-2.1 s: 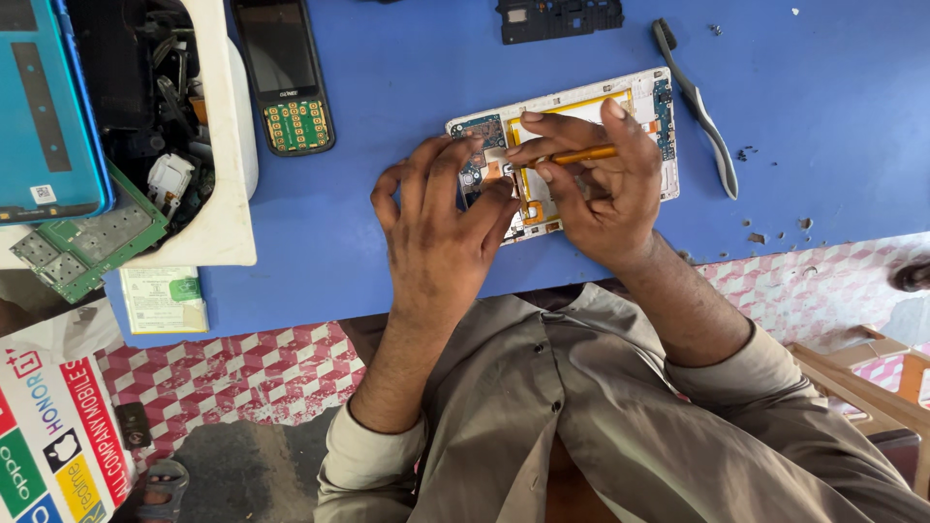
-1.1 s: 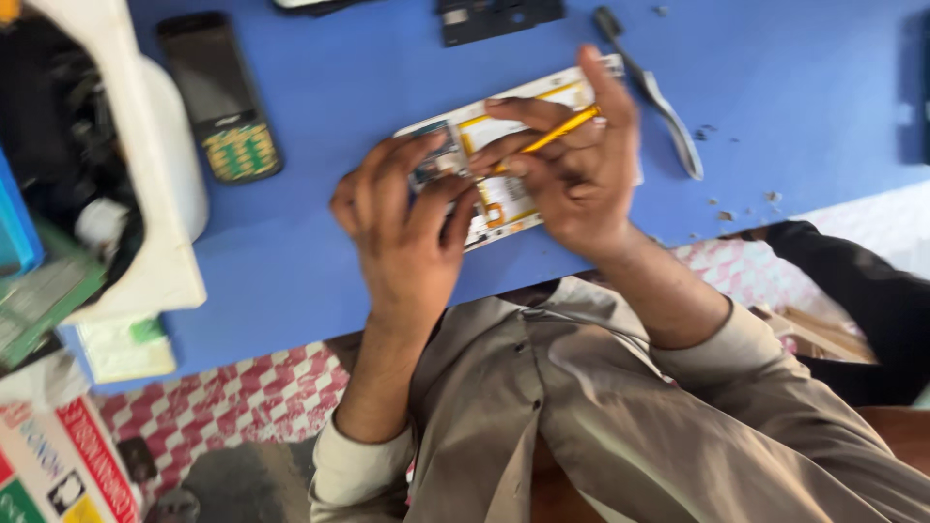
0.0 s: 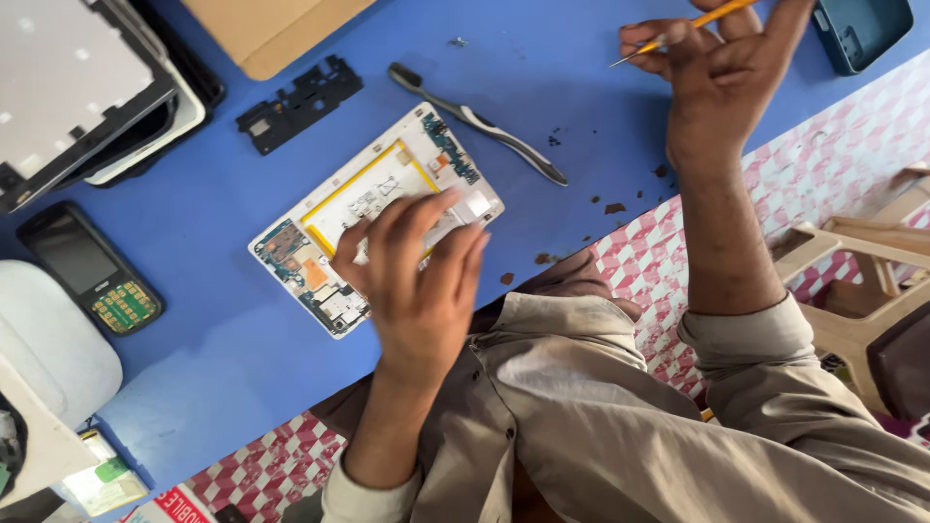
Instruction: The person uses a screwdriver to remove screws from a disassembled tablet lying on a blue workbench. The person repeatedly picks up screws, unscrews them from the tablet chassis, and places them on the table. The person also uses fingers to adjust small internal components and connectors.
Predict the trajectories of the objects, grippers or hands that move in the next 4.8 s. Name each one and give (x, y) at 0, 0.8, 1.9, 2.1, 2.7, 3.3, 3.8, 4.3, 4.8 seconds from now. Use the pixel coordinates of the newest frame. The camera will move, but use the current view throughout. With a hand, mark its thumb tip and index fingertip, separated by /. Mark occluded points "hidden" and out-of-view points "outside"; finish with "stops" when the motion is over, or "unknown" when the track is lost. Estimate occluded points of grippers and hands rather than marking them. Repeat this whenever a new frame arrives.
gold precision screwdriver: (689, 26) (691, 12) (641, 45) (645, 48) (575, 142) (368, 227) (368, 236) (358, 237) (355, 235)
left hand: (485, 239)/(470, 233) (583, 138)/(569, 119) (308, 277)/(307, 282) (296, 274)/(294, 278) (313, 286)/(296, 286) (353, 287)/(312, 298) (340, 287)/(312, 293) (333, 289)/(309, 290) (327, 291)/(307, 294)
right hand: (683, 22)/outside (669, 10)/outside (621, 57)/outside (626, 56)/outside (546, 150)/(629, 81) (360, 228)/(382, 172) (360, 237)/(384, 181) (352, 237)/(366, 181) (352, 233)/(361, 179)

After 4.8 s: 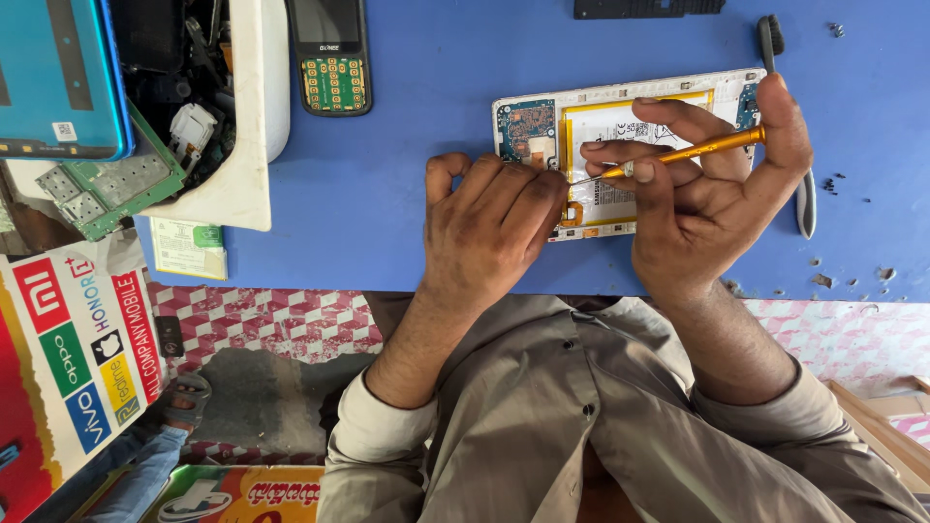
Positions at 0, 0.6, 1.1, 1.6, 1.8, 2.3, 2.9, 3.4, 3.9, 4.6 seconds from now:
gold precision screwdriver: (668, 157) (672, 170) (673, 166) (674, 167) (676, 167) (673, 170) (671, 173) (670, 180) (670, 180) (633, 168)
left hand: (560, 189)/(553, 181) (569, 194)/(558, 181) (570, 196)/(562, 191) (565, 191)/(557, 190) (566, 192)/(557, 190) (566, 194)/(557, 192) (565, 193)/(556, 194) (567, 193)/(557, 196) (565, 257)/(548, 227) outside
right hand: (648, 150)/(767, 108) (651, 164)/(771, 115) (647, 165)/(761, 112) (652, 167)/(777, 119) (650, 166)/(773, 118) (650, 166)/(772, 114) (646, 169)/(762, 124) (648, 174)/(759, 134) (647, 177)/(755, 140) (616, 159)/(709, 125)

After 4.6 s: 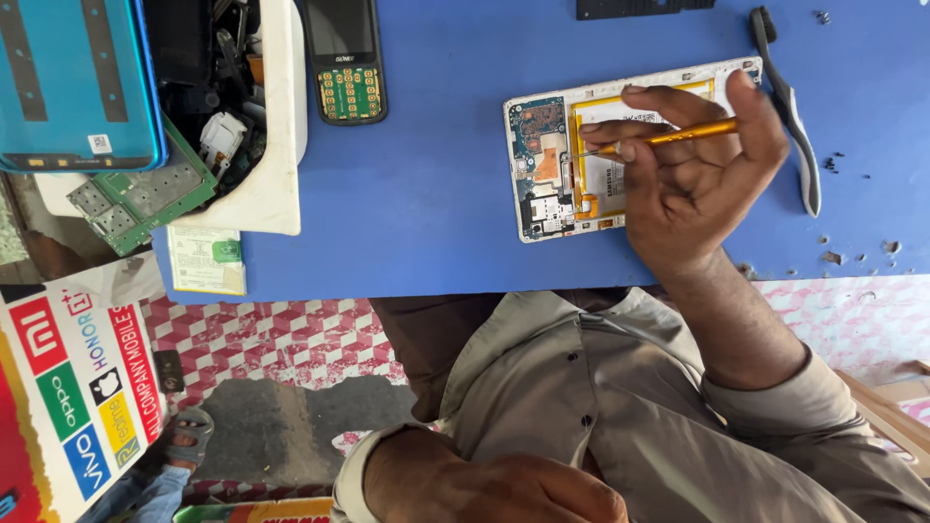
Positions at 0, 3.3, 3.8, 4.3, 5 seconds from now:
gold precision screwdriver: (658, 139) (609, 132) (640, 123) (601, 148) (630, 139)
right hand: (639, 133)/(738, 87) (591, 141)/(631, 100) (592, 147)/(650, 93) (589, 162)/(643, 121) (602, 162)/(638, 121)

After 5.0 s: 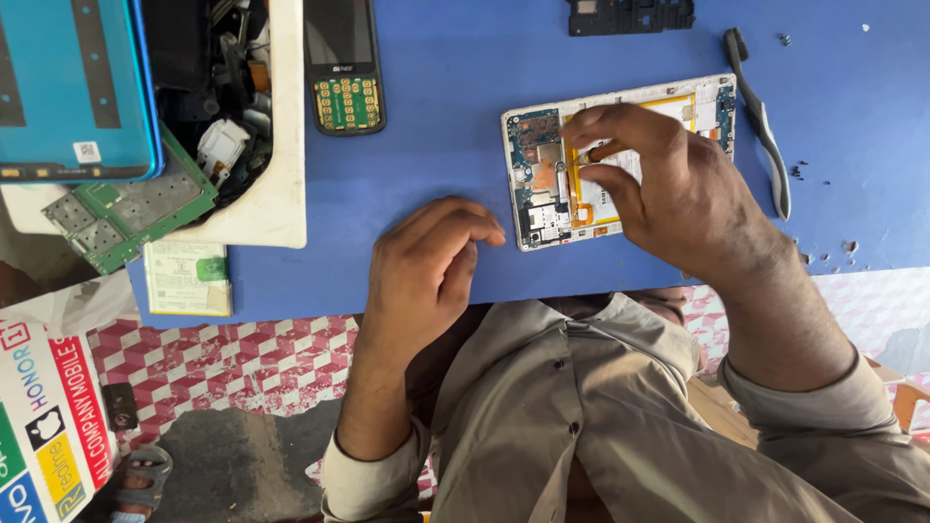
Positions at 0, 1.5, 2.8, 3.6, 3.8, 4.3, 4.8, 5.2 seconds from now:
gold precision screwdriver: (607, 150) (572, 172) (562, 171) hidden hidden hidden (557, 165) (644, 107)
left hand: (471, 242)/(489, 237) (457, 241)/(477, 237) (446, 244)/(457, 245) (449, 243)/(460, 239) (449, 242)/(460, 238) (455, 250)/(464, 237) (457, 247)/(465, 244) (462, 256)/(479, 251)
right hand: (580, 172)/(615, 132) (643, 187)/(638, 182) (607, 175)/(588, 170) (629, 182)/(614, 167) (622, 180)/(604, 165) (618, 175)/(607, 165) (581, 169)/(599, 172) (729, 160)/(678, 132)

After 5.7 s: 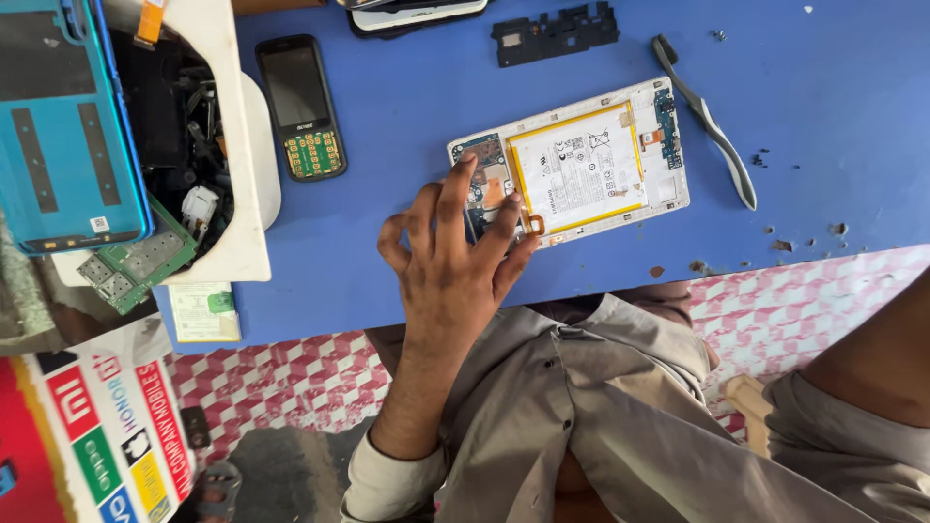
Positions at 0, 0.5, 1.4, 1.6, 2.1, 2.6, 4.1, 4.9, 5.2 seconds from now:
gold precision screwdriver: hidden hidden outside outside outside (928, 119) (585, 144) (572, 141) (573, 140)
left hand: (535, 237)/(513, 202) (554, 222)/(531, 202) (493, 203)/(480, 189) (471, 205)/(462, 194) (472, 196)/(473, 196) (475, 198)/(477, 195) (489, 192)/(493, 180) stops

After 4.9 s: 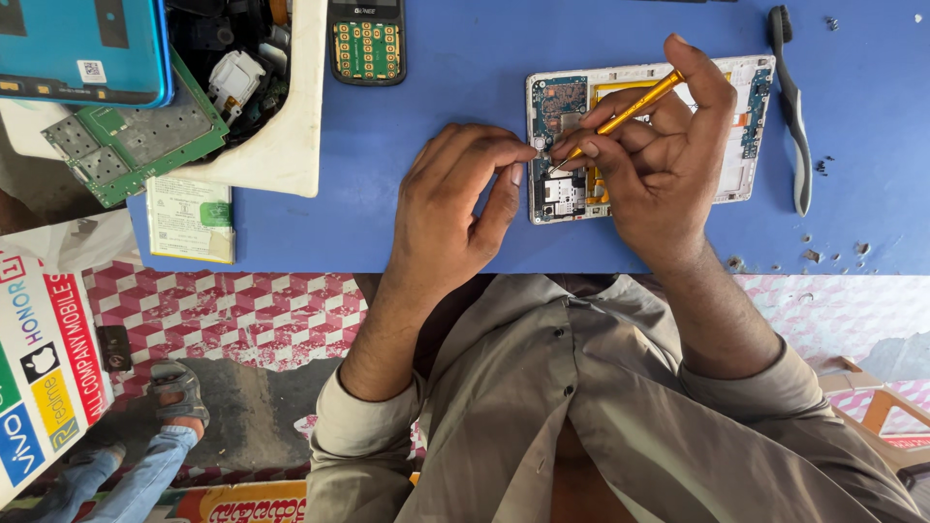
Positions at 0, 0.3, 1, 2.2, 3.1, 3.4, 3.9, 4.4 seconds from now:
gold precision screwdriver: (616, 122) (617, 121) (620, 133) (633, 134) (636, 142) (632, 152) (628, 157) (614, 168)
left hand: (515, 168)/(523, 154) (516, 167)/(522, 153) (515, 167)/(521, 156) (547, 188)/(535, 181) (548, 184)/(535, 183) (552, 184)/(538, 178) (549, 195)/(540, 139) (506, 148)/(511, 133)
right hand: (594, 132)/(677, 58) (593, 132)/(678, 59) (595, 141)/(684, 68) (608, 141)/(711, 66) (604, 152)/(708, 87) (597, 161)/(696, 105) (607, 164)/(702, 117) (596, 173)/(669, 137)

